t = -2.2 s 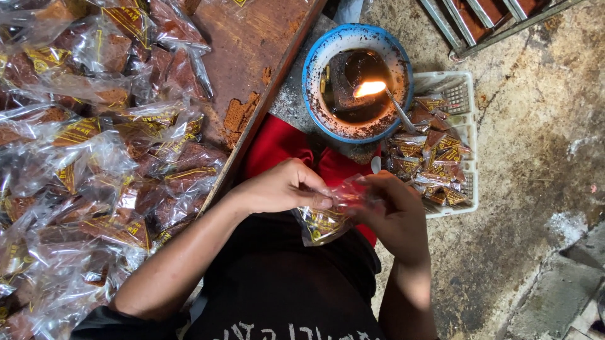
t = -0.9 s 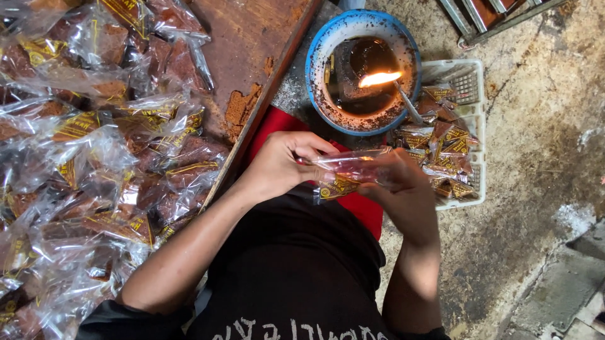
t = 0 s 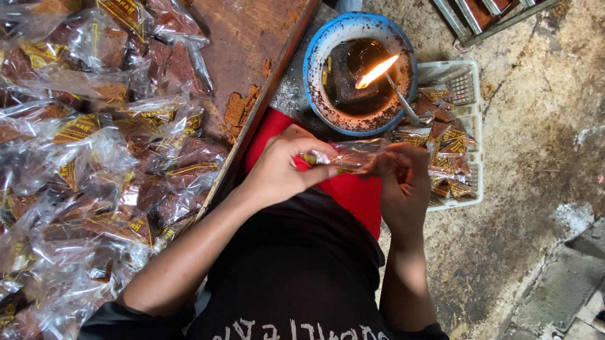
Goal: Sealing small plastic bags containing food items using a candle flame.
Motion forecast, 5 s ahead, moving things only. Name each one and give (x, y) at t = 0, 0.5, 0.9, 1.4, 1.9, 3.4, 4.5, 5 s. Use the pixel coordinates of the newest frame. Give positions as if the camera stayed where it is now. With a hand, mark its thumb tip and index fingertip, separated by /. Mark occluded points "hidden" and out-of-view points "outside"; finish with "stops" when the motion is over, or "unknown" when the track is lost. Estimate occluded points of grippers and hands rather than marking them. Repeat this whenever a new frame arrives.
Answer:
clear bag of brown food with yellow label: (345, 158) (334, 159) (335, 154) (333, 139) (331, 130) (352, 170) (452, 142) (452, 142)
left hand: (330, 171)/(334, 157) (318, 146)/(317, 146) (313, 140)/(312, 134) (350, 151)/(350, 144) (364, 114)/(362, 127) (352, 171)/(391, 128) (333, 104)/(340, 91) (207, 92)/(167, 52)
right hand: (383, 156)/(388, 148) (354, 157)/(361, 161) (371, 151)/(379, 162) (450, 160)/(454, 174) (449, 167)/(452, 184) (361, 160)/(372, 157) (386, 196)/(392, 188) (374, 193)/(377, 187)

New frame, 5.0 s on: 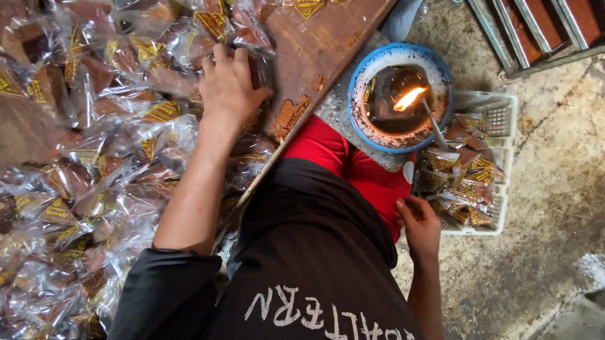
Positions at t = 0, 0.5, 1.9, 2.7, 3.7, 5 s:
clear bag of brown food with yellow label: (253, 74) (280, 58) (396, 168) (395, 158) (405, 130) (413, 176)
left hand: (268, 92)/(242, 55) (287, 80)/(296, 63) (383, 159)/(387, 152) (376, 137)/(376, 141) (407, 145)/(404, 149) (398, 197)/(433, 149)
right hand: (399, 203)/(402, 198) (384, 185)/(393, 172) (405, 179)/(419, 166) (412, 160)/(417, 163) (466, 162)/(481, 165) (407, 160)/(412, 163)

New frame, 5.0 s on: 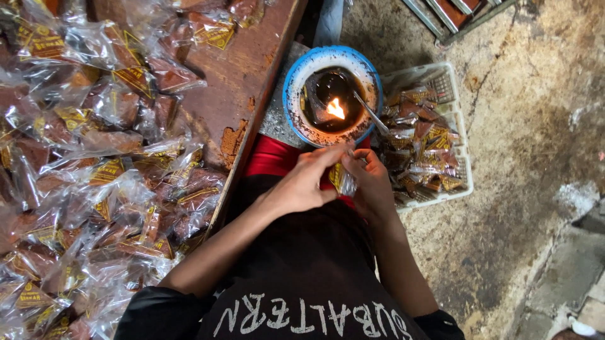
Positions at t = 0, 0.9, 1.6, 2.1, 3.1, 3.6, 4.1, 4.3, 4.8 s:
clear bag of brown food with yellow label: (342, 176) (430, 144) (434, 136) stops
clear bag of brown food with yellow label: (174, 76) (172, 77) (316, 175) (325, 165) (322, 164) (331, 162) (323, 132) (323, 135) (330, 157)
left hand: (338, 196)/(353, 147) (179, 75)/(177, 73) (320, 182)/(317, 164) (310, 164)/(317, 159) (302, 154)/(310, 149) (329, 176)/(333, 151) (331, 138)/(328, 135) (327, 136)/(326, 134) (341, 172)/(340, 159)
right hand: (344, 159)/(351, 161) (414, 163)/(419, 161) (332, 165)/(339, 166) (344, 172)/(363, 139) (348, 166)/(341, 166) (343, 158)/(337, 156) (401, 148)/(390, 142) (389, 151)/(374, 147) (336, 152)/(337, 151)

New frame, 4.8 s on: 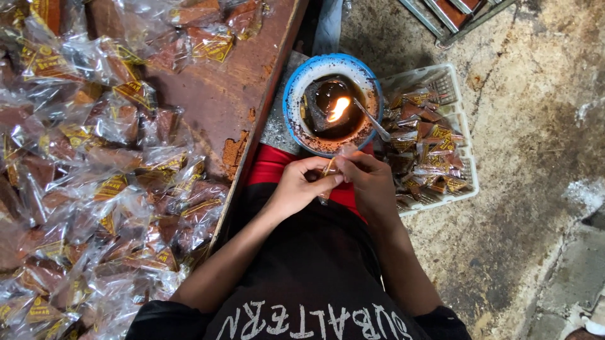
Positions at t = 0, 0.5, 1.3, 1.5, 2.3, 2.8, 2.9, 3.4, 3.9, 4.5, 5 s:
clear bag of brown food with yellow label: (331, 170) (331, 188) (433, 159) (435, 150) stops
clear bag of brown food with yellow label: (211, 42) (211, 42) (215, 49) (207, 57) (336, 184) (343, 201) (338, 200) (330, 196) (332, 189) (334, 180) (334, 193)
left hand: (343, 180)/(342, 167) (334, 201)/(346, 161) (227, 79)/(205, 47) (217, 83)/(200, 48) (323, 192)/(324, 177) (336, 197)/(337, 173) (334, 188)/(333, 176) (328, 185)/(327, 175) (321, 169)/(327, 168) (325, 171)/(326, 163) (330, 190)/(327, 182)
right hand: (337, 160)/(338, 159) (339, 171)/(344, 170) (431, 180)/(437, 182) (425, 177)/(430, 175) (341, 174)/(345, 185) (339, 187)/(345, 188) (350, 179)/(355, 182) (336, 170)/(352, 177) (344, 173)/(354, 173) (346, 177)/(356, 146) (342, 173)/(343, 177)

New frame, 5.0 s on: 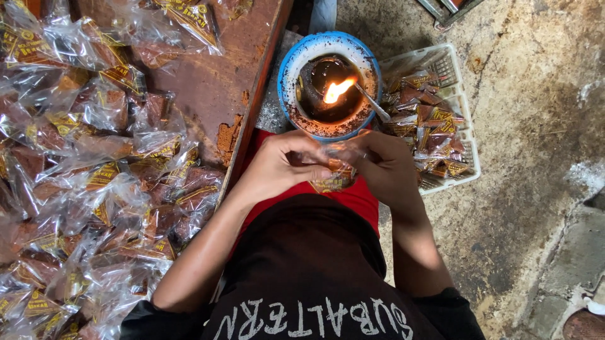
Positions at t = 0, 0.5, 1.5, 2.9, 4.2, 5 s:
clear bag of brown food with yellow label: (334, 172) (328, 175) (319, 155) (325, 154) (326, 138) (310, 151)
left hand: (329, 170)/(326, 161) (318, 161)/(319, 161) (315, 153)/(316, 149) (329, 160)/(331, 141) (346, 148)/(342, 147) (329, 176)/(339, 134)
right hand: (341, 152)/(343, 156) (349, 150)/(355, 147) (353, 155)/(371, 126) (338, 152)/(352, 156) (332, 136)/(333, 135) (325, 158)/(335, 146)

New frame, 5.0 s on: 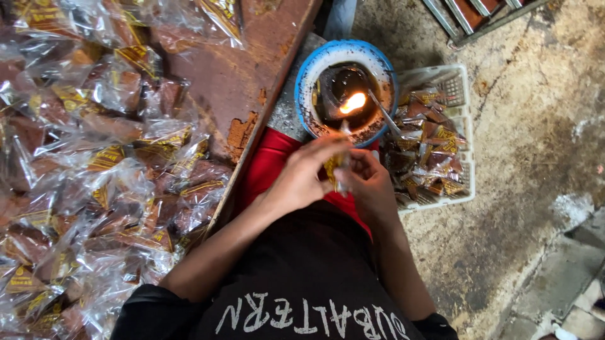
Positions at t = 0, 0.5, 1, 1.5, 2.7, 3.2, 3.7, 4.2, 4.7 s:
clear bag of brown food with yellow label: (336, 166) (429, 152) (435, 144) stops
clear bag of brown food with yellow label: hidden hidden hidden (321, 167) (322, 161) (328, 157) (331, 167) (336, 172) (353, 182)
left hand: (338, 185)/(355, 146) (200, 66)/(189, 17) unknown
right hand: (337, 167)/(347, 156) (414, 175)/(438, 168) (396, 172)/(404, 169) (330, 168)/(337, 180) (346, 170)/(346, 167) (343, 174)/(344, 188) (336, 195)/(375, 152) (392, 151)/(393, 150) (390, 142)/(387, 148)

